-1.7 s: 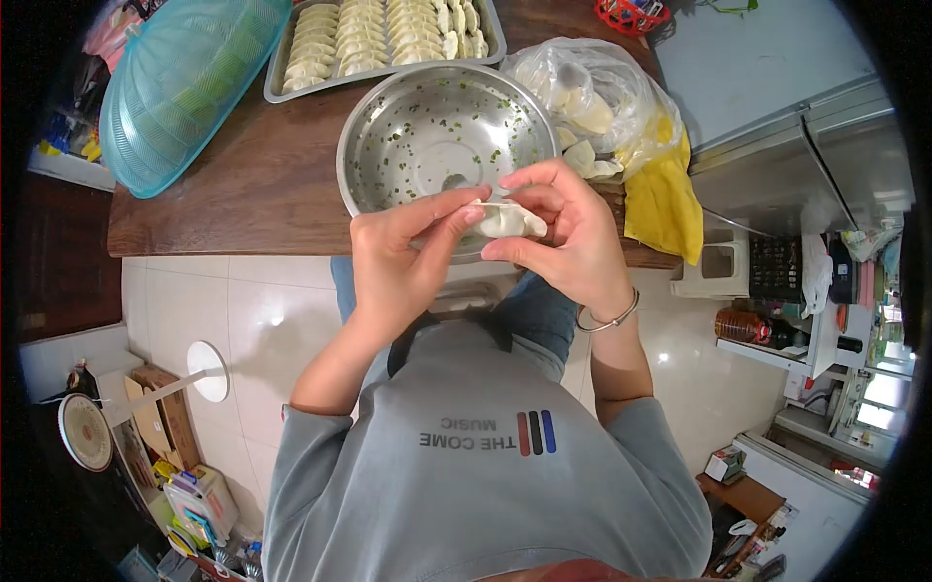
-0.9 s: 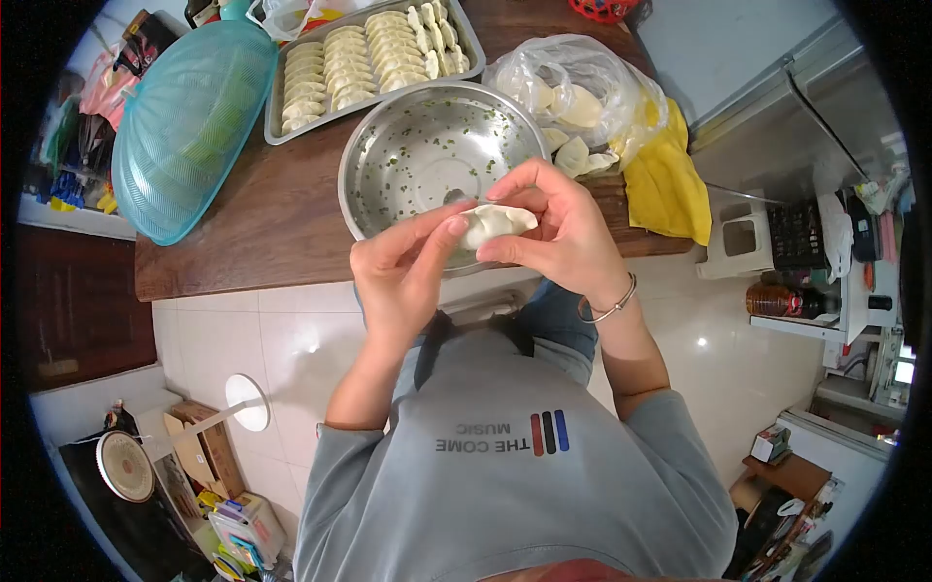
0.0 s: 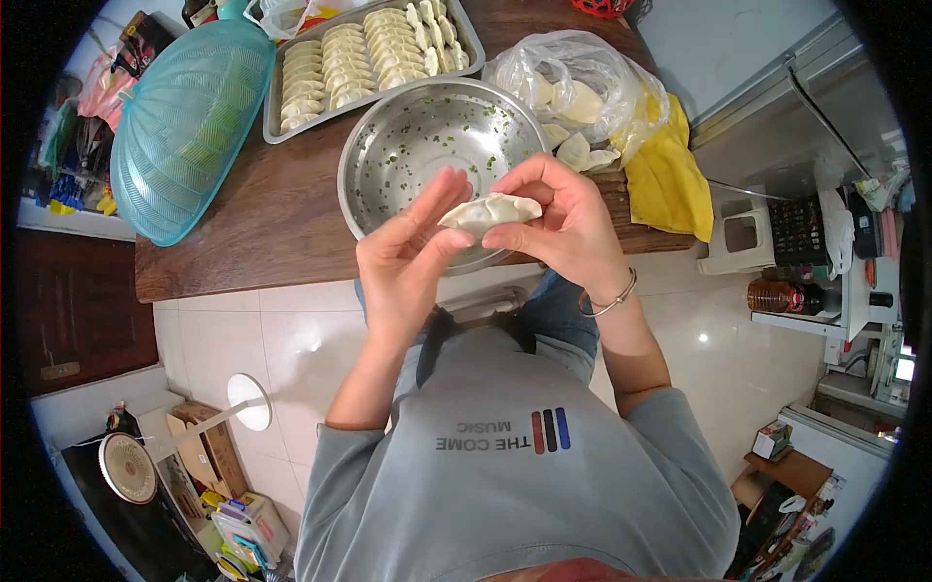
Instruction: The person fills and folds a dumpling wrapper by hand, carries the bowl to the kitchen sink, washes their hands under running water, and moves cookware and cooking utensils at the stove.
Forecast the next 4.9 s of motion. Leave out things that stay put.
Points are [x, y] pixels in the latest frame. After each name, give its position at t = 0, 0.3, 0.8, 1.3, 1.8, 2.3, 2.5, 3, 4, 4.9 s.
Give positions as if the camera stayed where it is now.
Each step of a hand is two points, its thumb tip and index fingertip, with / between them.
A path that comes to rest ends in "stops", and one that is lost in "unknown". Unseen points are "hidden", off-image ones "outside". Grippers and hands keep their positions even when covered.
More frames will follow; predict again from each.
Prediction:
hand-folded white dumpling: [489, 214] [493, 220] [500, 230] [512, 231] [513, 227] [507, 204] [504, 195] [496, 201] [603, 113] [595, 135]
left hand: [462, 211]/[457, 178] [459, 225]/[456, 195] [475, 225]/[479, 198] [499, 228]/[512, 202] [507, 233]/[517, 200] [501, 227]/[512, 212] [424, 169]/[439, 136] [450, 202]/[449, 177] [318, 257]/[305, 230] [344, 245]/[293, 215]
right hand: [490, 241]/[499, 194] [483, 248]/[494, 201] [481, 258]/[500, 178] [485, 247]/[487, 158] [493, 244]/[494, 150] [493, 255]/[487, 155] [503, 216]/[505, 144] [488, 201]/[477, 168] [587, 105]/[586, 102] [609, 131]/[608, 118]

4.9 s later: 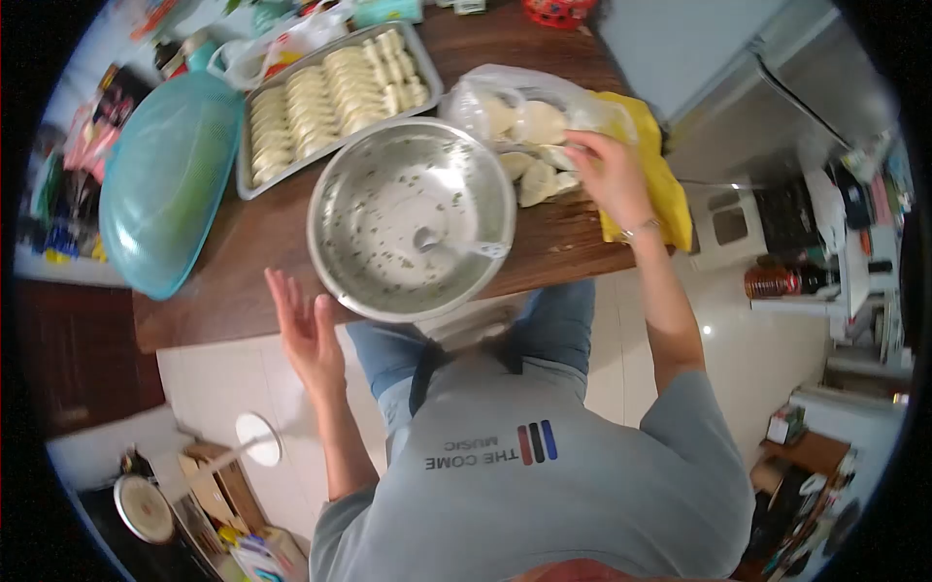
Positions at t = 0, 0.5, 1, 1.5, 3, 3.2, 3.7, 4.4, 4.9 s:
large stainless steel mixing bowl: [412, 220] [412, 220] [412, 220] [385, 232] [365, 251] stops
metal spoon: [454, 244] [454, 244] [454, 244] [431, 257] [366, 261] stops
left hand: [320, 298]/[270, 273] [253, 283]/[249, 256] [275, 263]/[270, 237] [251, 269]/[286, 235] [199, 157]/[184, 150] [202, 155]/[187, 148] stops
right hand: [570, 152]/[569, 137] [545, 223]/[539, 220] [552, 212]/[537, 217] [548, 216]/[536, 222] [529, 217]/[529, 222] [527, 219]/[531, 223] [526, 221]/[533, 224] [526, 221]/[533, 223] [533, 219]/[539, 220]

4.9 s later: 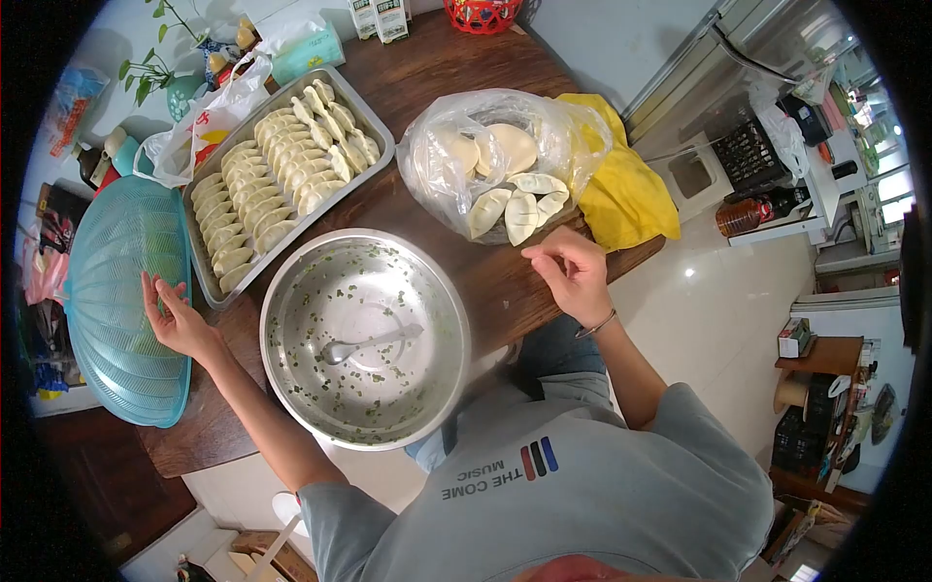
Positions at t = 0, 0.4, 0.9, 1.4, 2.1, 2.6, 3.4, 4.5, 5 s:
left hand: [158, 282]/[144, 273] [159, 283]/[145, 274] [160, 282]/[147, 273] [159, 283]/[149, 273] [161, 282]/[152, 271] [160, 282]/[154, 273] [189, 272]/[163, 246] [211, 275]/[201, 249] [212, 275]/[205, 250]

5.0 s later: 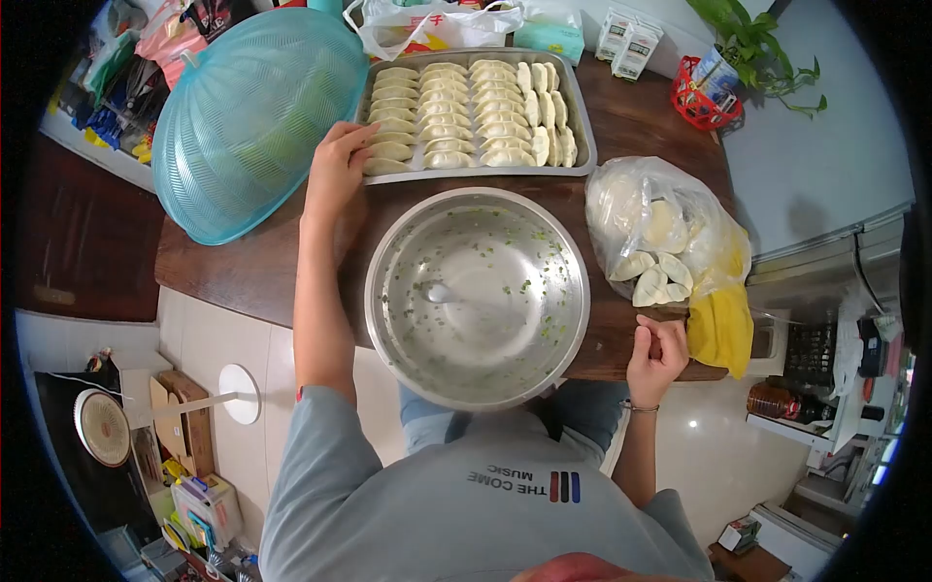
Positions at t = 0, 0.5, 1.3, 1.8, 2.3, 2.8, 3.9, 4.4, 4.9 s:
large stainless steel mixing bowl: [478, 298] [478, 298] [478, 298] [478, 298] [478, 298] [478, 298] [448, 272] [690, 363] [808, 475]
metal spoon: [466, 301] [466, 301] [466, 301] [466, 301] [466, 301] [466, 301] [456, 280] [723, 384] [824, 488]
left hand: [367, 149]/[378, 124] [373, 129]/[377, 104] [312, 262]/[292, 235] [366, 258]/[356, 217] [378, 251]/[375, 207] [369, 379]/[397, 385] [425, 361]/[428, 341] [659, 432]/[675, 395] [808, 516]/[814, 500]
right hand: [639, 326]/[644, 320] [646, 331]/[654, 333] [671, 344]/[650, 340] [666, 350]/[668, 354] [653, 363]/[661, 348] [668, 328]/[662, 340] [667, 383]/[648, 385] [666, 552]/[653, 549] outside

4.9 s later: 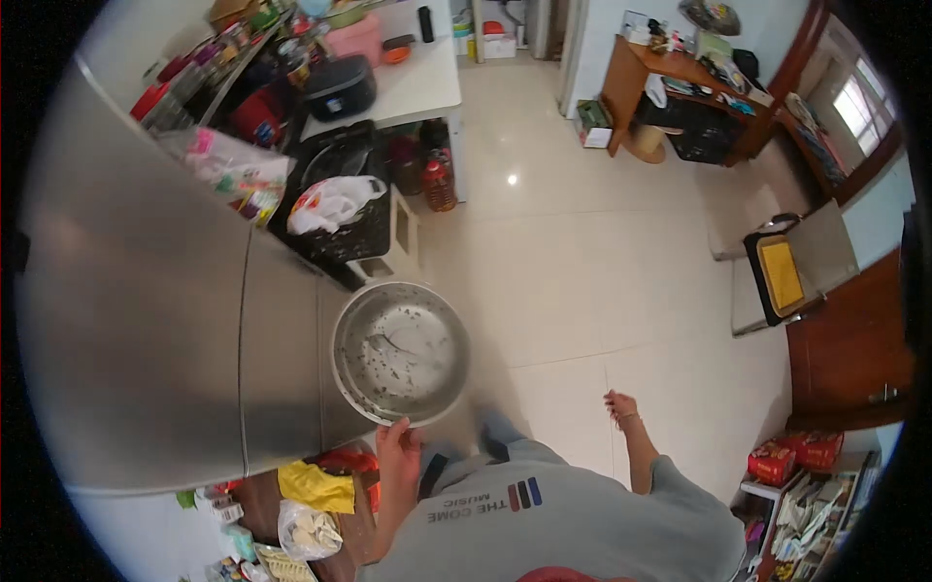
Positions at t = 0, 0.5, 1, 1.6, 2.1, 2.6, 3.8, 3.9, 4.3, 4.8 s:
large stainless steel mixing bowl: [400, 354] [434, 246] [468, 113] [541, 52] [508, 22] outside outside stops
metal spoon: [398, 349] [432, 250] [469, 113] [533, 48] [521, 14] outside outside stops
left hand: [407, 423]/[395, 408] [429, 299]/[423, 289] [468, 132]/[461, 128] [542, 57]/[537, 57] [511, 23]/[508, 24] outside outside outside outside outside
right hand: [610, 390]/[604, 398] [603, 355]/[602, 358] [613, 105]/[588, 102] [641, 99]/[633, 98] [572, 45]/[568, 50] [560, 24]/[558, 26] outside outside outside outside

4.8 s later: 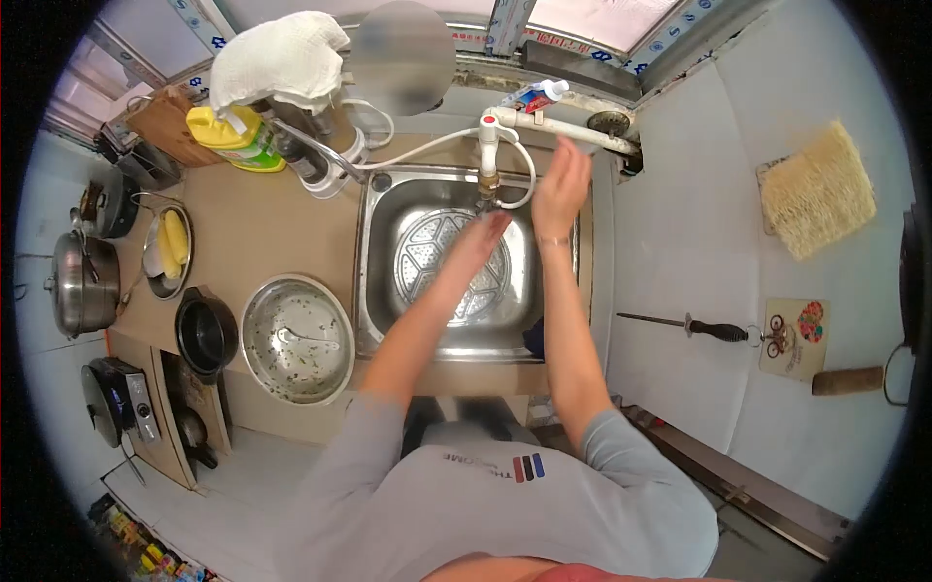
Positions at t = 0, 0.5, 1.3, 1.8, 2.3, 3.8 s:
left hand: [494, 218]/[500, 209] [478, 217]/[492, 218] [478, 219]/[485, 221] [478, 219]/[482, 219] [472, 208]/[485, 212] [473, 219]/[477, 217]
right hand: [549, 157]/[552, 142] [483, 211]/[481, 216] [473, 220]/[465, 225] [477, 212]/[465, 217] [470, 210]/[471, 209] [472, 209]/[465, 217]

